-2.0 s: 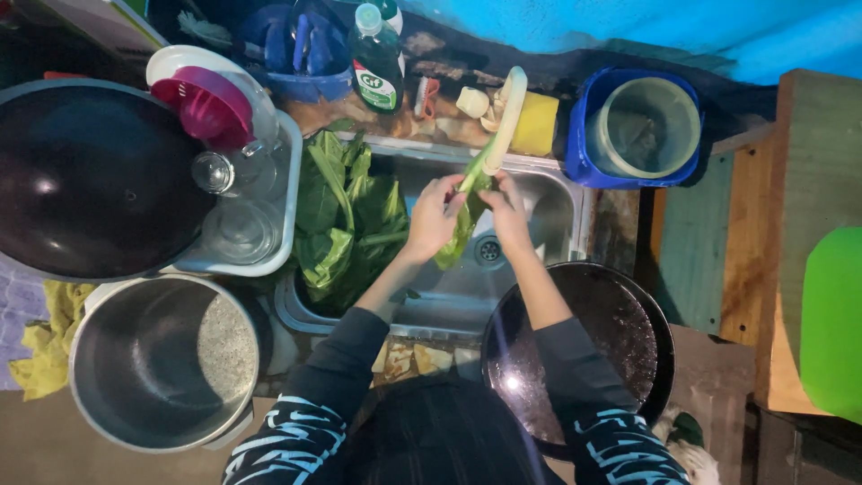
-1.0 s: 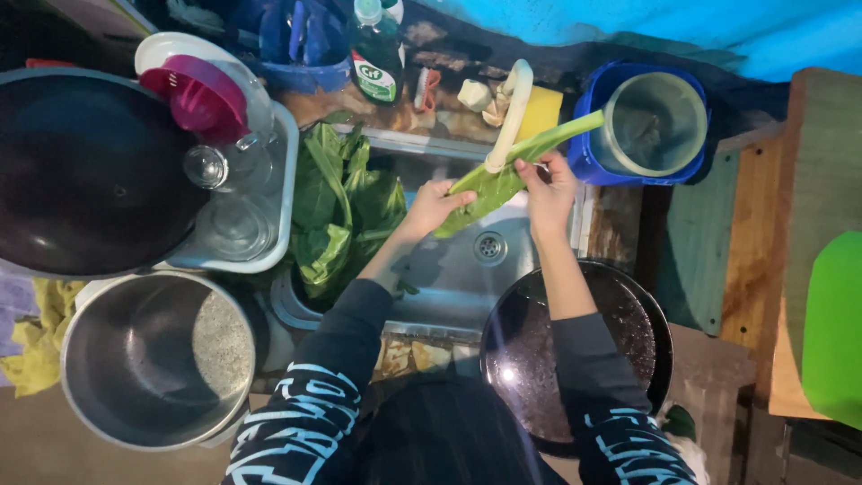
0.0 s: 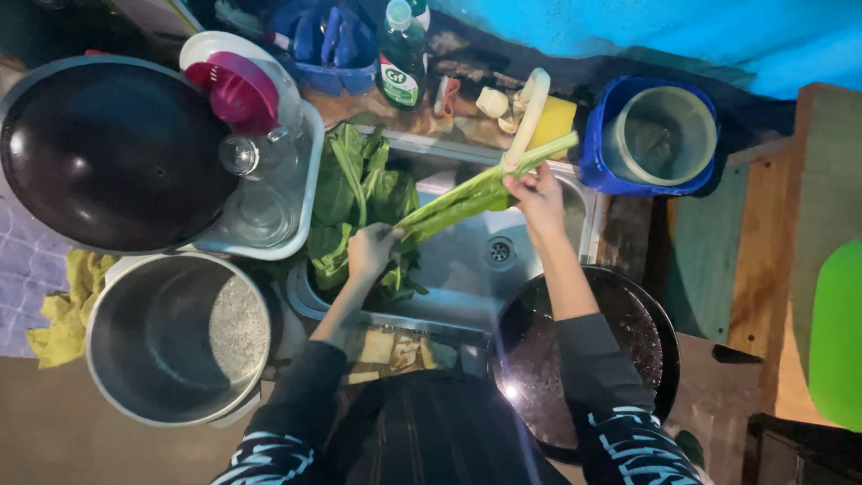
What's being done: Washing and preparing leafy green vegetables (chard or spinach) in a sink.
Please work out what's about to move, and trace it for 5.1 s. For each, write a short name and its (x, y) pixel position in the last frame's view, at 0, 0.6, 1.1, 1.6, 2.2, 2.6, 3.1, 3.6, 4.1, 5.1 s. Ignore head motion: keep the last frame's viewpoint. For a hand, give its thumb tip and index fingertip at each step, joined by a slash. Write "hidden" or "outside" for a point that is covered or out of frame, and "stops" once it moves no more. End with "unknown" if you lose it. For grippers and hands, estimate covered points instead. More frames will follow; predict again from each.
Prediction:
long chard leaf with pale stalk: (474, 197) (434, 218) (423, 229) (335, 259) (166, 316) (159, 328) (179, 324) (165, 352) stops
large chard leaf with thick stalk: hidden hidden hidden hidden hidden (311, 220) (327, 216) (373, 244) (416, 299) (416, 299)
left hand: (401, 232)/(396, 233) (358, 269)/(362, 260) (362, 251)/(363, 252) (328, 251)/(325, 250) (155, 329)/(155, 328) (179, 358)/(124, 349) (213, 346)/(196, 305) (197, 325)/(172, 302) (258, 344)/(241, 335) (244, 330)/(223, 335)
right hand: (507, 177)/(520, 156) (503, 161)/(497, 159) (478, 210)/(492, 193) (342, 289)/(346, 279) (185, 339)/(180, 320) (209, 336)/(201, 326) (331, 226)/(340, 210) (384, 248)/(398, 231) (290, 298)/(284, 289) (416, 238)/(426, 225)

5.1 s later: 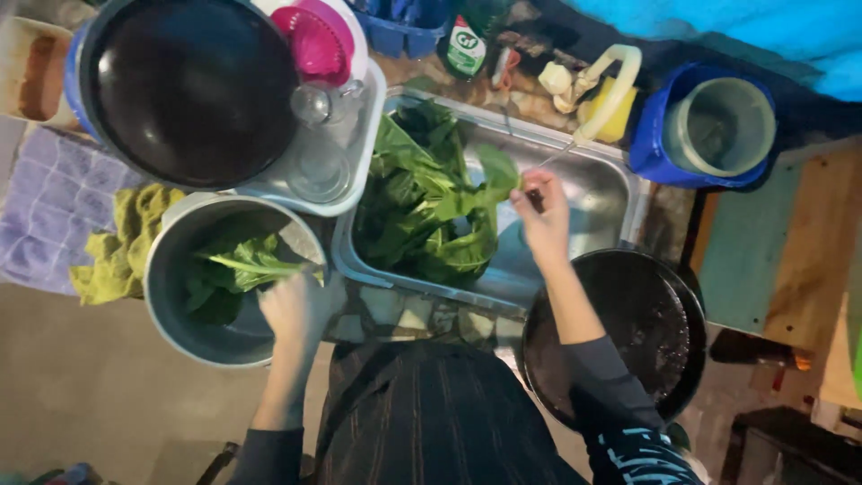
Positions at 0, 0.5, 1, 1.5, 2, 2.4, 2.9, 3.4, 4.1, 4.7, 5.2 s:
broad chard leaf with thin stalk: (482, 186) (534, 202) (515, 200) (523, 190) (527, 193) (532, 187) (549, 186) (596, 168) (594, 178) (530, 188) (531, 200)
left hand: (335, 272)/(313, 275) (511, 243)/(496, 194) (501, 223)/(498, 212) (496, 203)/(496, 184) (496, 206)/(498, 185) (503, 200)/(506, 185) (566, 177)/(560, 171) (550, 180)/(527, 185) (503, 192)/(506, 196) (513, 169)/(509, 167) (514, 169)/(509, 165)
right hand: (511, 194)/(523, 182) (562, 200)/(559, 195) (545, 195)/(547, 190) (550, 184)/(550, 167) (548, 175)/(545, 168) (572, 156)/(564, 156) (576, 156)/(578, 139) (636, 129)/(647, 108) (647, 154)/(659, 137) (548, 190)/(546, 186) (527, 186)/(528, 163)

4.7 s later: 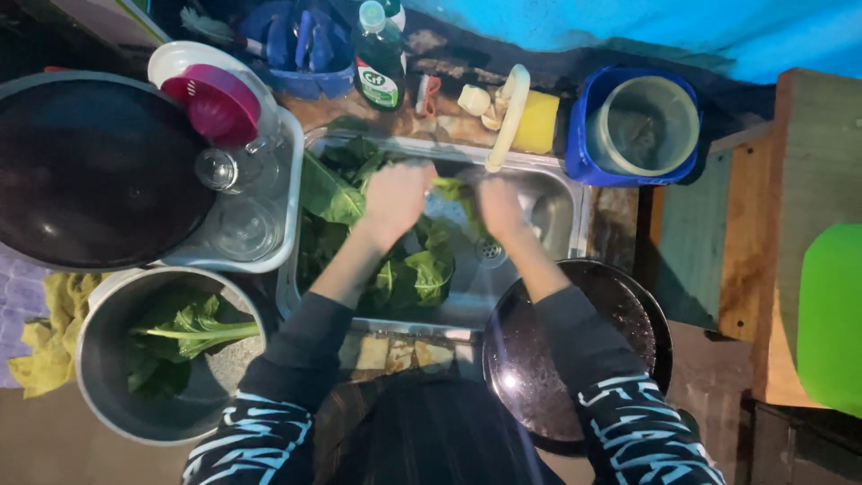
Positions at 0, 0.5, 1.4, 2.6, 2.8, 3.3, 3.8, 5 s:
broad chard leaf with thin stalk: (458, 197) (455, 211) (467, 200) (466, 216) (469, 209) (472, 207) (475, 203) (411, 225)
left hand: (430, 183)/(427, 181) (433, 182)/(429, 178) (445, 178)/(392, 142) (480, 196)/(475, 195) (481, 183)/(481, 180) (477, 184)/(478, 178) (461, 183)/(464, 172) (391, 250)/(389, 244)
right hand: (481, 195)/(480, 190) (450, 197)/(448, 174) (473, 188)/(465, 181) (483, 189)/(487, 175) (491, 177)/(498, 168) (489, 185)/(488, 179) (493, 184)/(492, 179) (483, 175)/(487, 167)

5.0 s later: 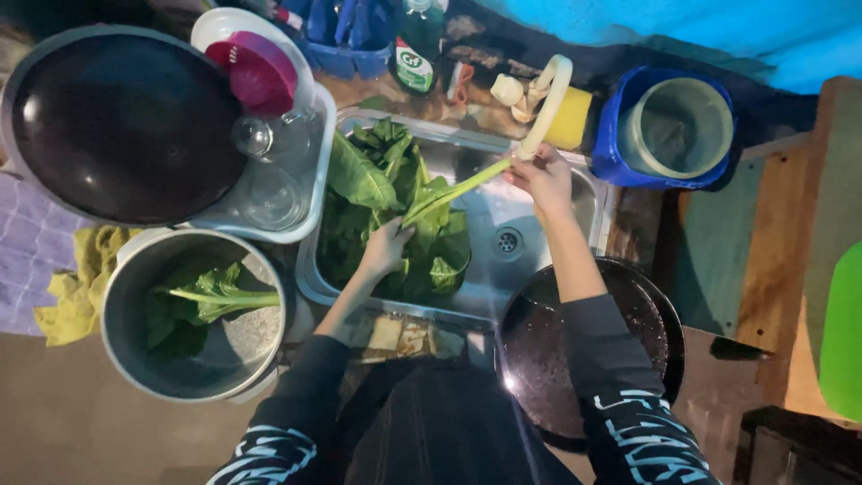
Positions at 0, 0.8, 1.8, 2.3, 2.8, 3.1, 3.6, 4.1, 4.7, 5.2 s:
broad chard leaf with thin stalk: (434, 205) (241, 275) (188, 323) (165, 335) stops
large chard leaf with thick stalk: (447, 259) (447, 259) (431, 228) (445, 236) (480, 226) (468, 203) (465, 214) (467, 219) (479, 182) (479, 172)
left hand: (411, 230)/(409, 225) (203, 263)/(181, 256) (219, 318)/(179, 296) (213, 298)/(168, 268) (452, 215)/(448, 202) (474, 203)/(471, 190) (462, 235)/(468, 228) (452, 248)/(454, 241) (471, 189)/(466, 182) (461, 170)/(459, 163)
right hand: (511, 159)/(516, 151) (370, 275)/(365, 259) (435, 233)/(450, 215) (468, 231)/(468, 233) (494, 245)/(495, 230) (484, 226)/(487, 224) (472, 180)/(471, 182) (482, 164)/(489, 157) (485, 194)/(490, 173) (483, 208)/(487, 209)

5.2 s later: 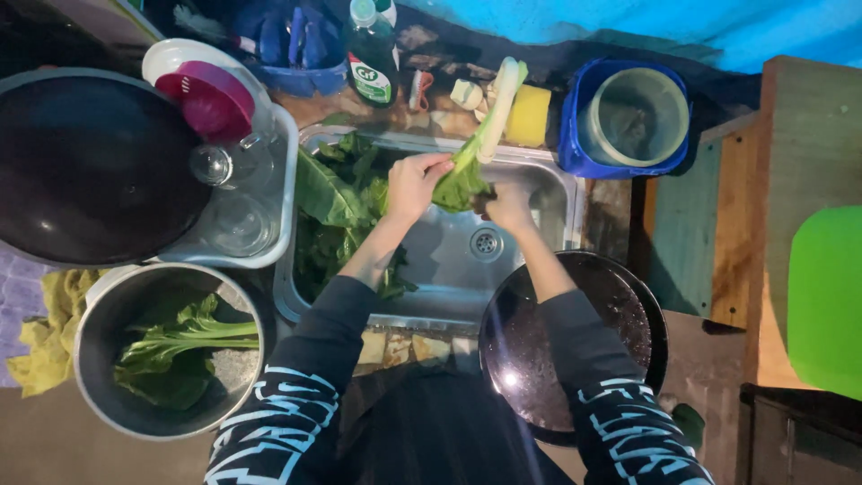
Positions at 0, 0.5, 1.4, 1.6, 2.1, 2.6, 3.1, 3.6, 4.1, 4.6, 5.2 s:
large chard leaf with thick stalk: (467, 164) (468, 178) (517, 154) (524, 149) (530, 153) (518, 160) (504, 160) (459, 168) (494, 171) (466, 208) (426, 249)
left hand: (450, 163)/(446, 156) (463, 183)/(457, 170) (495, 177)/(481, 168) (486, 192)/(468, 178) (448, 205)/(444, 193) (414, 204)/(412, 209) (393, 189)/(395, 185) (365, 183)/(365, 175) (473, 200)/(462, 165) (460, 196)/(463, 203) (421, 241)/(419, 247)
right hand: (473, 201)/(477, 202) (472, 180)/(475, 162) (508, 162)/(521, 148) (517, 158)/(531, 145) (551, 141)/(569, 124) (561, 142)/(577, 127) (564, 152)/(580, 140) (510, 180)/(527, 160) (503, 166)/(507, 166) (480, 191)/(492, 170) (478, 157)/(477, 152)

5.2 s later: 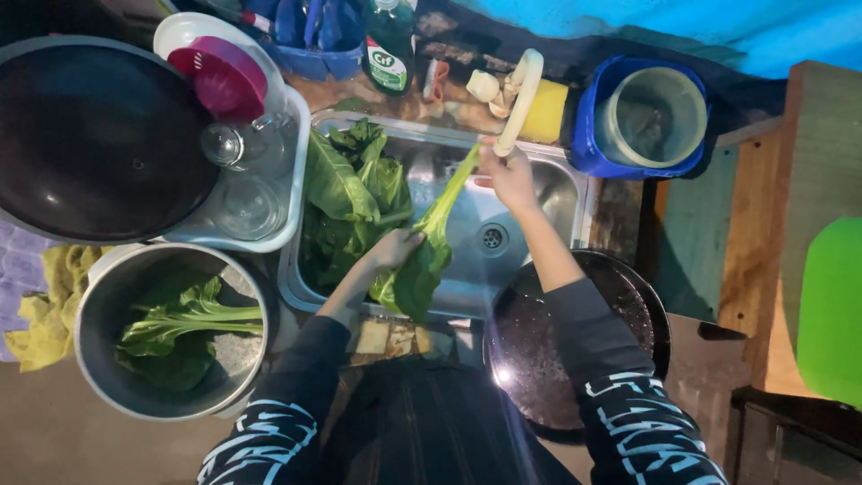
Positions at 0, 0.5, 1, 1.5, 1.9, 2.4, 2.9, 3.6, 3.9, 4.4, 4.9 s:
large chard leaf with thick stalk: (428, 242) (473, 177) (514, 145) (497, 146) (452, 185) (338, 230) (52, 341) (168, 325) (147, 334) (194, 323) (209, 360)
small chard leaf: hidden hidden hidden hidden hidden hidden (323, 187) (335, 181) (359, 191) (453, 174) (475, 170)
left hand: (423, 234)/(421, 240) (489, 161)/(478, 142) (477, 168)/(474, 165) (437, 186)/(440, 189) (425, 201)/(436, 200) (314, 246)/(328, 234) (46, 367)/(33, 339) (155, 335)/(140, 325) (148, 357)/(132, 373) (232, 327)/(189, 305) (191, 289)/(172, 293)
right hand: (483, 149)/(482, 144) (505, 140)/(517, 125) (552, 110)/(566, 97) (559, 100)/(575, 88) (544, 188)/(531, 187) (420, 240)/(413, 244) (340, 281)/(336, 280) (359, 198)/(376, 180) (393, 187)/(395, 178) (490, 161)/(500, 152) (497, 161)/(495, 152)

